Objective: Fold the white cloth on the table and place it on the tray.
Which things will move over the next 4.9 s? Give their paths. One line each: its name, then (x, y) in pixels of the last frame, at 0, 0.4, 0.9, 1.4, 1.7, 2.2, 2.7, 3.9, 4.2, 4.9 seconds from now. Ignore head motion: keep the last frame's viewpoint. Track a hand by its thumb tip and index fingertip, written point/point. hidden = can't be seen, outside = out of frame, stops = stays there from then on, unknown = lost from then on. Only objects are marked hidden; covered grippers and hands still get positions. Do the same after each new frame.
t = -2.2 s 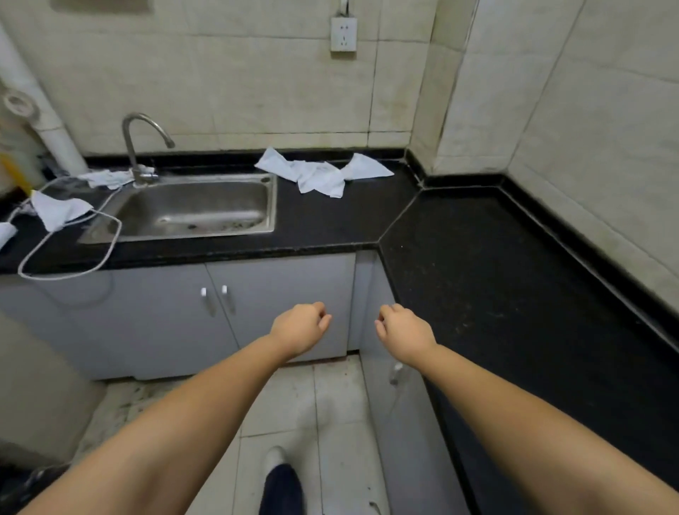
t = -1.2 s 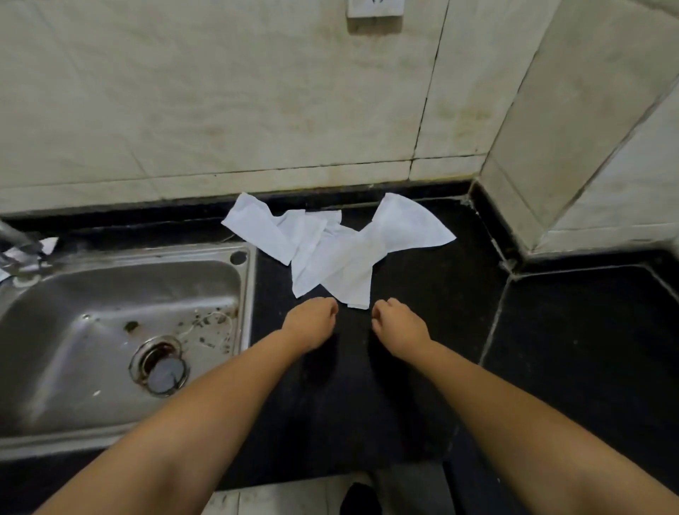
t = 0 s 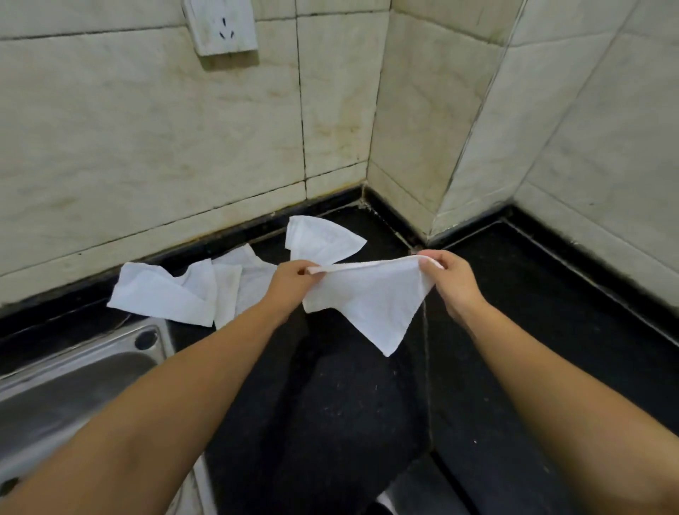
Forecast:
white cloth: (371, 297) (390, 255) (390, 345) (386, 336) (381, 337) (383, 340) (401, 327) (408, 331) (429, 311) outside
left hand: (322, 270)/(323, 280) (341, 224)/(352, 232) (341, 349)/(339, 356) (332, 318)/(332, 319) (333, 323)/(331, 318) (327, 335)/(326, 337) (366, 298)/(375, 301) (388, 325)/(384, 331) (409, 295)/(408, 300) outside
right hand: (421, 258)/(416, 254) (465, 228)/(460, 228) (440, 342)/(440, 346) (424, 304)/(423, 307) (418, 308)/(420, 293) (326, 395)/(340, 379) (393, 342)/(387, 338) (422, 327)/(431, 323) (439, 313)/(438, 314) outside

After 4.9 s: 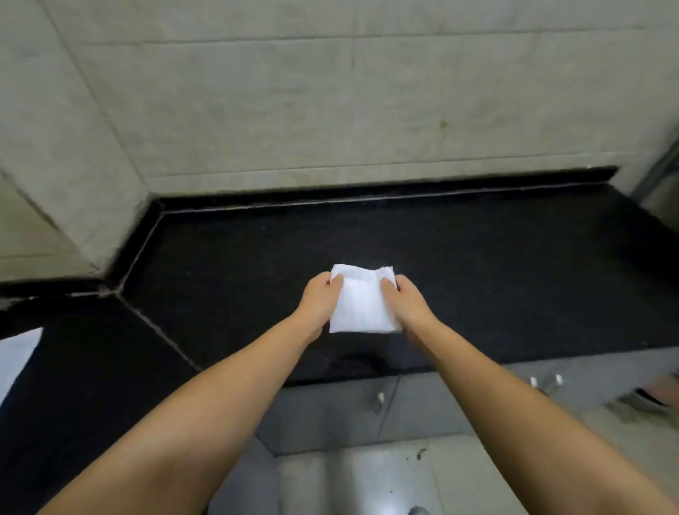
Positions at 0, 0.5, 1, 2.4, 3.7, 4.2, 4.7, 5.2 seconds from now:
white cloth: (363, 301) outside outside outside hidden hidden hidden hidden
left hand: (337, 276)/(346, 286) outside outside outside (670, 265)/(652, 277) (522, 383)/(503, 396) (312, 447)/(298, 461) (62, 502)/outside
right hand: (387, 279)/(383, 292) outside outside outside (667, 239)/(636, 234) (517, 337)/(494, 329) (324, 380)/(313, 371) (110, 422)/(111, 409)

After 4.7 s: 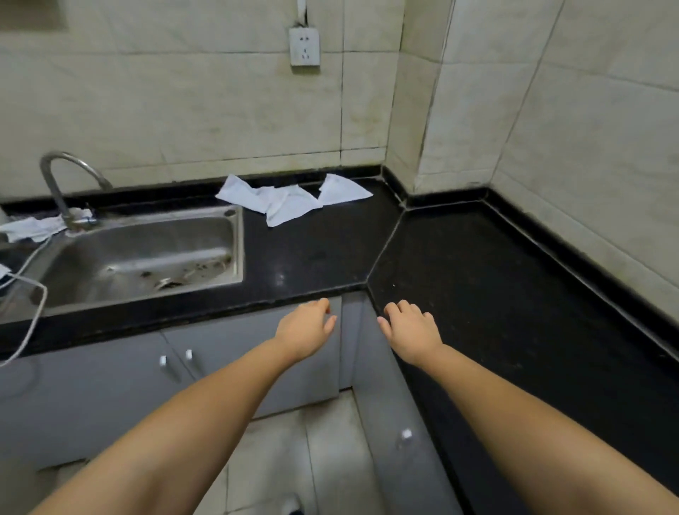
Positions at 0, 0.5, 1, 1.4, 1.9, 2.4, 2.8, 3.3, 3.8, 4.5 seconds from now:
white cloth: (290, 204) (290, 204) (290, 204) (292, 196) (336, 208) (348, 242) (353, 247) (342, 237) (347, 229) (347, 235)
left hand: (333, 313)/(325, 312) (297, 228)/(292, 231) (282, 223)/(280, 220) (280, 213)/(279, 213) (312, 228)/(313, 233) (333, 241)/(323, 248) (345, 232)/(349, 232) (334, 252)/(335, 246) (321, 225)/(318, 229) (320, 222)/(322, 222)
right hand: (380, 316)/(387, 313) (329, 227)/(336, 228) (319, 209)/(316, 204) (316, 199)/(318, 200) (369, 212)/(368, 212) (376, 261)/(374, 262) (374, 263)/(374, 263) (373, 264)/(373, 264) (378, 225)/(378, 228) (374, 219)/(378, 215)

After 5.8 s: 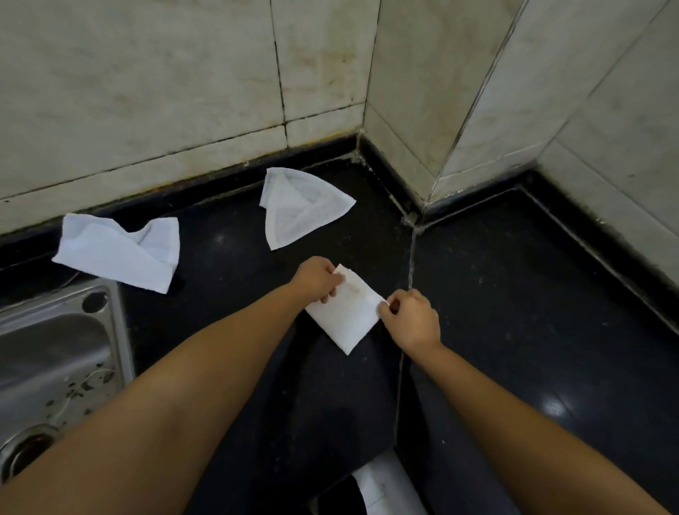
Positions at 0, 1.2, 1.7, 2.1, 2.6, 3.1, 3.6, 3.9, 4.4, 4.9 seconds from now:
white cloth: (347, 309) (357, 296) (535, 464) outside hidden hidden hidden hidden hidden hidden
left hand: (340, 275)/(337, 281) (332, 281)/(330, 288) (525, 388)/(508, 409) outside unknown
right hand: (383, 301)/(387, 308) (374, 280)/(384, 287) (613, 473)/(589, 490) unknown

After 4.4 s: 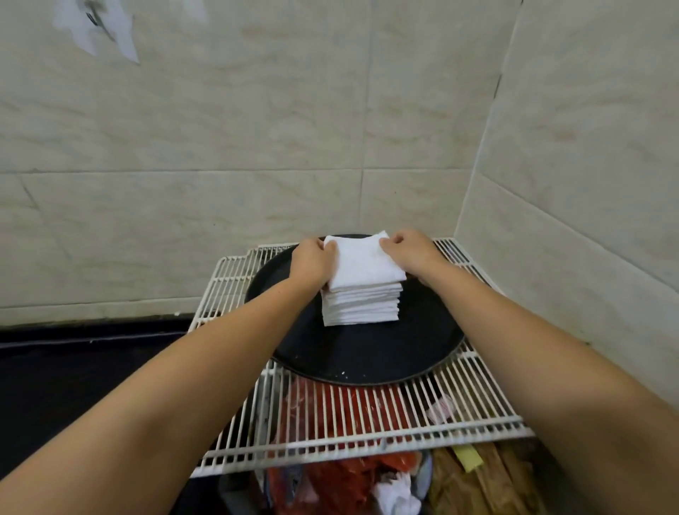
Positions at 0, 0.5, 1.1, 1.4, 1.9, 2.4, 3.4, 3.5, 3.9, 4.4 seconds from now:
white cloth: (363, 261) (341, 270) hidden hidden hidden hidden hidden hidden hidden hidden
left hand: (328, 241)/(324, 259) (266, 244)/(260, 267) outside outside outside unknown
right hand: (384, 240)/(399, 251) (321, 217)/(327, 224) outside outside outside outside outside outside outside outside

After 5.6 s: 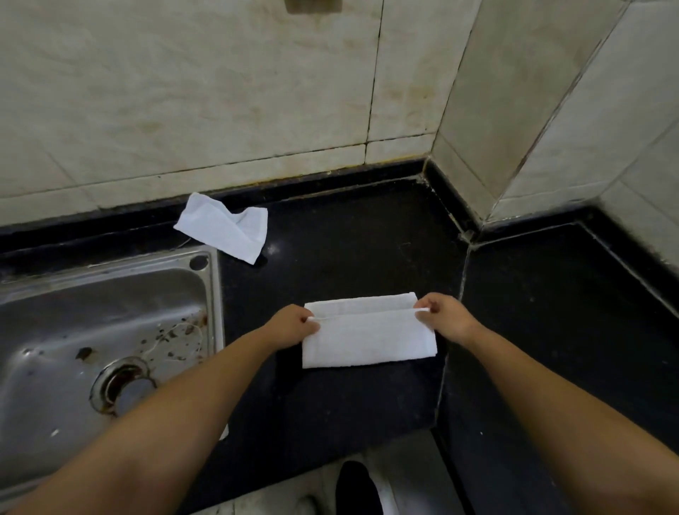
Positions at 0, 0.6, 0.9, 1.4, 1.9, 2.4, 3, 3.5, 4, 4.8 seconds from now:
white cloth: (367, 331) (362, 327) (360, 338) (357, 342) (376, 323) (381, 326) (378, 327) (387, 296) (403, 349) hidden
left hand: (315, 325)/(303, 331) (309, 308)/(312, 298) (303, 343)/(302, 343) (297, 345)/(307, 335) (369, 292)/(371, 292) (385, 290)/(379, 288) (366, 318)/(345, 326) (371, 277)/(370, 280) (388, 320)/(395, 322) unknown
right hand: (417, 312)/(415, 312) (403, 291)/(406, 273) (339, 361)/(338, 350) (319, 398)/(325, 396) (407, 326)/(407, 331) (421, 322)/(423, 321) (389, 314)/(402, 311) (402, 290)/(404, 286) (436, 367)/(425, 372) unknown

